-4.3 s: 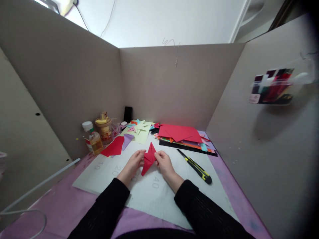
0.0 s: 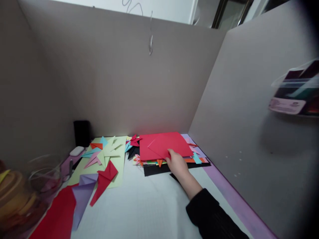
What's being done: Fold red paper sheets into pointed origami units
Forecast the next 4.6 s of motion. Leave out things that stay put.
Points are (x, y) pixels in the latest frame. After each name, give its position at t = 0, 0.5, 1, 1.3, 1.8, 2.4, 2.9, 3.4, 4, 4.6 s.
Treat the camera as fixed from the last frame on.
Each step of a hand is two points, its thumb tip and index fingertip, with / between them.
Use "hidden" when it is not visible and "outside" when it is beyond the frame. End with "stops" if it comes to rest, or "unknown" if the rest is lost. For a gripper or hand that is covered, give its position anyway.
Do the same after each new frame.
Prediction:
red square paper sheet: (163, 145) (163, 146) (159, 145) (124, 171) (132, 186) (132, 190) (133, 188) (136, 186) (136, 188) (139, 204)
bunch of red and lilac paper squares: hidden hidden hidden hidden (131, 156) (132, 156) (137, 156) (153, 154) (171, 151) (171, 151)
right hand: (168, 157)/(168, 150) (168, 157)/(169, 150) (166, 155)/(163, 154) (145, 180)/(140, 178) (149, 169)/(152, 173) (148, 176)/(152, 180) (148, 171)/(149, 160) unknown

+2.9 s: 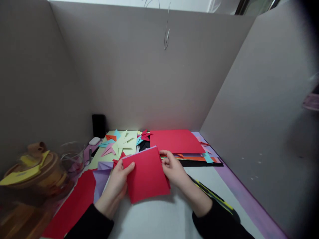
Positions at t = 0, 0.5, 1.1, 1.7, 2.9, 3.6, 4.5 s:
red square paper sheet: (147, 175) (149, 174) (150, 173) (150, 190) (156, 192) (155, 193) (158, 193)
bunch of red and lilac paper squares: (149, 149) (164, 148) (181, 147) stops
left hand: (137, 162)/(135, 158) (142, 166)/(137, 162) (140, 171)/(141, 166) (143, 190)/(145, 180) (146, 191)/(146, 191) (145, 191)/(146, 188) (141, 190)/(136, 194)

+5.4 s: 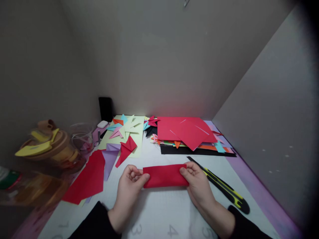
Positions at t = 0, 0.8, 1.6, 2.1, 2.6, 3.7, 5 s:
red square paper sheet: (165, 176) (166, 175) (167, 175) (166, 176) (163, 175) (161, 176) (158, 177)
left hand: (147, 174)/(137, 174) (148, 172)/(143, 174) (147, 171)/(145, 177) (147, 172)/(141, 178) (147, 171)/(143, 168) (143, 171)/(141, 172) (155, 172)/(153, 178)
right hand: (181, 167)/(185, 169) (182, 166)/(185, 167) (183, 167)/(186, 169) (182, 167)/(185, 168) (177, 167)/(180, 165) (181, 172)/(179, 174) (165, 188)/(157, 189)

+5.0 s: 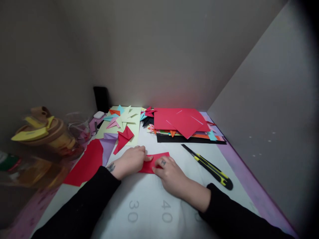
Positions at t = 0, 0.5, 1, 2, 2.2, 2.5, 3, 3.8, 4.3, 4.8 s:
red square paper sheet: (154, 163) (156, 163) (154, 164) (151, 150) (152, 151) (153, 151) (156, 156) (156, 156) (166, 171) (156, 186)
left hand: (150, 158)/(149, 163) (152, 159)/(148, 164) (144, 174)/(151, 162) (151, 150)/(145, 152) (152, 152)/(145, 154) (154, 155)/(151, 154) (162, 174)/(159, 159) (163, 174)/(160, 158) (162, 177)/(164, 160) (160, 168)/(154, 175)
right hand: (160, 171)/(153, 172) (145, 181)/(136, 178) (169, 180)/(160, 174) (177, 143)/(168, 155) (177, 142)/(169, 152) (173, 144)/(167, 151) (160, 160)/(160, 169) (177, 146)/(188, 159) (169, 157)/(174, 168) (159, 175)/(166, 179)

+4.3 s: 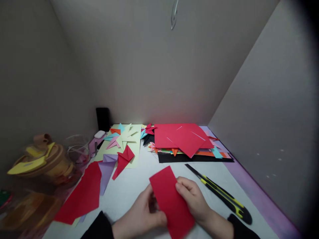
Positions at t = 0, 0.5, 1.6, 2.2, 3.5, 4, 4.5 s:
red square paper sheet: (171, 202) (161, 222) (151, 185) (153, 187) (160, 181) (155, 181) (154, 178)
left hand: (166, 212)/(168, 187) (163, 198)/(157, 206) (140, 166)/(134, 174) (142, 169)/(137, 176) (153, 180)/(150, 174) (137, 189)/(148, 175) (144, 204)/(157, 198)
right hand: (173, 184)/(180, 196) (163, 206)/(171, 212) (177, 175)/(181, 183) (172, 185)/(176, 176) (173, 197)/(161, 194) (171, 187)/(165, 191) (173, 190)/(165, 194)

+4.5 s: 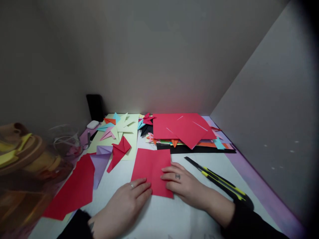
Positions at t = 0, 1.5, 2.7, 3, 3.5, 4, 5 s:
left hand: (140, 197)/(154, 191) (148, 199)/(159, 187) (154, 210)/(156, 200) (155, 212)/(157, 199) (154, 211)/(157, 200) (149, 208)/(159, 202) (146, 181)/(145, 186)
right hand: (172, 183)/(163, 187) (159, 168)/(159, 171) (160, 167)/(158, 166) (165, 199)/(154, 195) (168, 187)/(164, 178) (168, 191)/(160, 181) (166, 214)/(155, 200)

